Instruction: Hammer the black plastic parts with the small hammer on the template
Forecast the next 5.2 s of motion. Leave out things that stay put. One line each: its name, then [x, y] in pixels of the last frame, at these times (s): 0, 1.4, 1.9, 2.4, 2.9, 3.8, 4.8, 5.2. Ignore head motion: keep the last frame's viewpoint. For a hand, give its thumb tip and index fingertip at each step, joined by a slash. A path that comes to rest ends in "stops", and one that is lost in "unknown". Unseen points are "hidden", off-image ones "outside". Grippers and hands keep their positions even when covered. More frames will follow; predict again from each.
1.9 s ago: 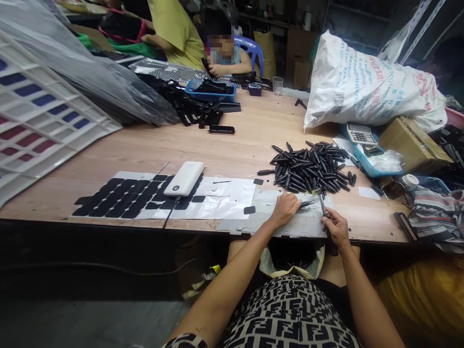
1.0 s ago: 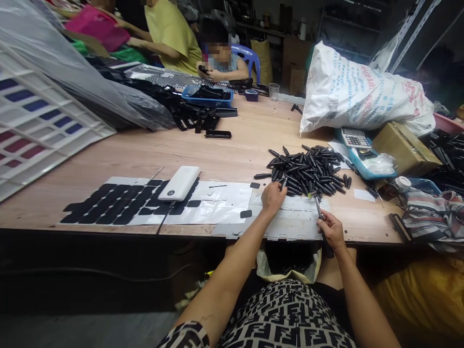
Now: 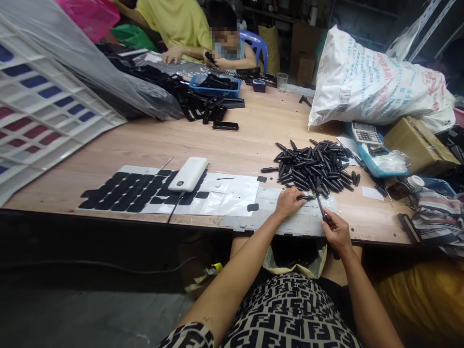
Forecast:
black plastic part: [306, 197] [307, 196] [306, 220] hidden hidden hidden hidden hidden
black plastic part: hidden hidden hidden hidden [296, 191] [304, 197] [297, 194] [305, 196]
left hand: [305, 200]/[305, 196] [301, 193]/[299, 204] [301, 215]/[299, 222] [295, 201]/[299, 195] [297, 195]/[297, 191] [306, 200]/[306, 196] [296, 185]/[299, 197] [302, 192]/[301, 205]

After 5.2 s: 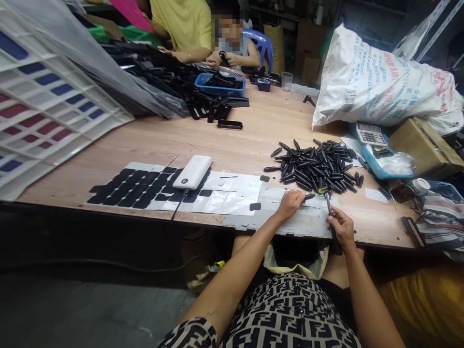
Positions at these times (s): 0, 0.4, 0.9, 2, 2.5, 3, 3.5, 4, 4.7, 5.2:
black plastic part: [276, 152] [276, 152] [273, 142] [300, 190] [313, 202] [312, 201] [311, 200] [310, 201] [316, 209] hidden
black plastic part: hidden [276, 152] [270, 147] [288, 184] [294, 191] stops
left hand: [305, 192]/[303, 205] [312, 249]/[310, 240] [277, 146]/[273, 136] [300, 195]/[302, 180] [311, 205]/[315, 201] [308, 203]/[310, 201] [309, 202]/[311, 201] [309, 201]/[311, 200] [311, 206]/[307, 214] [300, 202]/[301, 194]
right hand: [329, 217]/[328, 206] [328, 217]/[328, 206] [328, 217]/[327, 206] [327, 217]/[327, 207] [328, 217]/[327, 206] [327, 219]/[327, 208] [325, 228]/[324, 215] [324, 225]/[323, 213] [331, 219]/[329, 209] [330, 220]/[328, 209]

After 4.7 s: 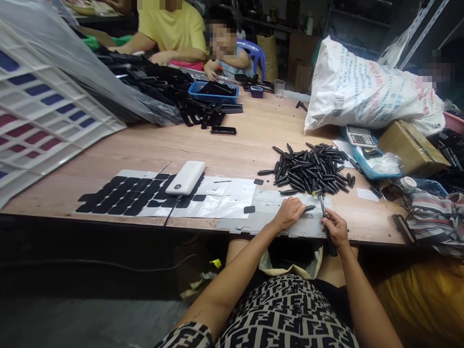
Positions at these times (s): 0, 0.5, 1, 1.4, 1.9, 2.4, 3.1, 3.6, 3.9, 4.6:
black plastic part: [289, 192] [289, 192] [302, 201] [303, 199] [304, 199] [304, 197] hidden hidden hidden hidden
black plastic part: hidden hidden hidden hidden hidden hidden hidden [271, 150] [280, 148] [275, 150]
left hand: [305, 206]/[301, 215] [293, 203]/[294, 194] [300, 203]/[301, 200] [302, 201]/[303, 197] [302, 201]/[304, 198] [303, 199]/[303, 199] [301, 252]/[302, 244] [273, 152]/[275, 150] [280, 152]/[285, 149] [276, 153]/[275, 149]

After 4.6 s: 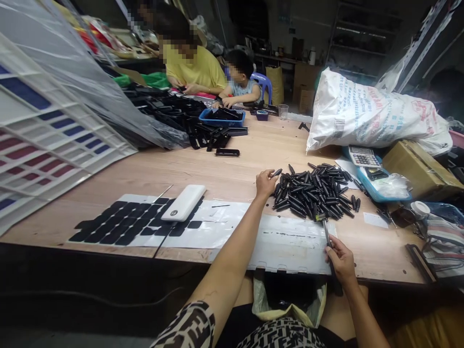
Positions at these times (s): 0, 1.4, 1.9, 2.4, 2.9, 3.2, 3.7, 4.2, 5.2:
small hammer: [329, 246] [322, 254] [332, 249] [330, 250] [330, 250] [330, 249] [331, 250] [329, 251] [316, 254]
black plastic part: [276, 173] [305, 228] [307, 231] hidden hidden hidden hidden hidden hidden
black plastic part: [266, 195] [266, 195] [266, 195] [266, 195] [259, 199] [306, 229] [304, 230] [307, 228] [301, 226]
left hand: [276, 176]/[275, 172] [304, 229]/[307, 227] [305, 232]/[307, 231] [287, 224]/[291, 216] [262, 202]/[260, 200] [308, 232]/[307, 227] [292, 211]/[292, 204] [305, 232]/[305, 226] [305, 231]/[305, 227]
right hand: [326, 247]/[326, 235] [322, 259]/[318, 243] [330, 249]/[328, 237] [328, 250]/[327, 237] [328, 251]/[326, 238] [328, 250]/[327, 238] [328, 250]/[327, 238] [326, 252]/[326, 238] [313, 257]/[312, 242]

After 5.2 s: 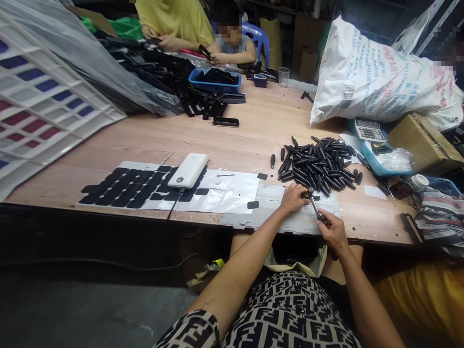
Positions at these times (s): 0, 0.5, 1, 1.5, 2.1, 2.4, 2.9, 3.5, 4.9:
small hammer: [320, 218] [334, 213] [331, 213] [332, 214] [332, 214] [331, 215] [329, 218] [322, 217] [330, 215]
black plastic part: [273, 160] [273, 160] [273, 160] [272, 158] [308, 195] [308, 196] [308, 196] [305, 195] hidden
left hand: [310, 201]/[309, 196] [310, 202]/[311, 197] [309, 251]/[310, 239] [276, 158]/[273, 159] [308, 197]/[308, 194] [308, 200]/[307, 196] [309, 199]/[308, 195] [309, 199]/[310, 194] [293, 187]/[294, 182]
right hand: [318, 221]/[316, 209] [331, 213]/[329, 203] [329, 214]/[328, 205] [330, 214]/[329, 204] [329, 214]/[329, 204] [328, 217]/[327, 205] [326, 221]/[325, 208] [321, 221]/[319, 209] [329, 214]/[328, 204]

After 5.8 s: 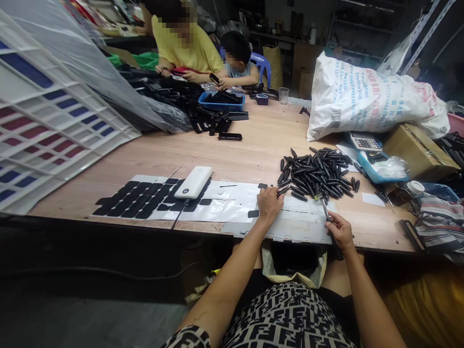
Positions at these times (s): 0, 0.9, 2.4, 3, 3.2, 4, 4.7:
small hammer: [328, 220] [328, 224] [329, 223] [327, 222] [328, 222] [326, 223] [319, 222]
black plastic part: [283, 190] [307, 205] [308, 222] hidden hidden hidden hidden
left hand: [282, 194]/[280, 193] [303, 208]/[304, 203] [308, 226]/[306, 220] [304, 229]/[305, 222] [296, 200]/[298, 193] [301, 204]/[302, 199] [301, 205]/[302, 200]
right hand: [326, 222]/[325, 213] [326, 225]/[325, 214] [327, 222]/[326, 212] [326, 223]/[325, 213] [326, 222]/[325, 212] [324, 225]/[323, 213] [316, 224]/[315, 213]

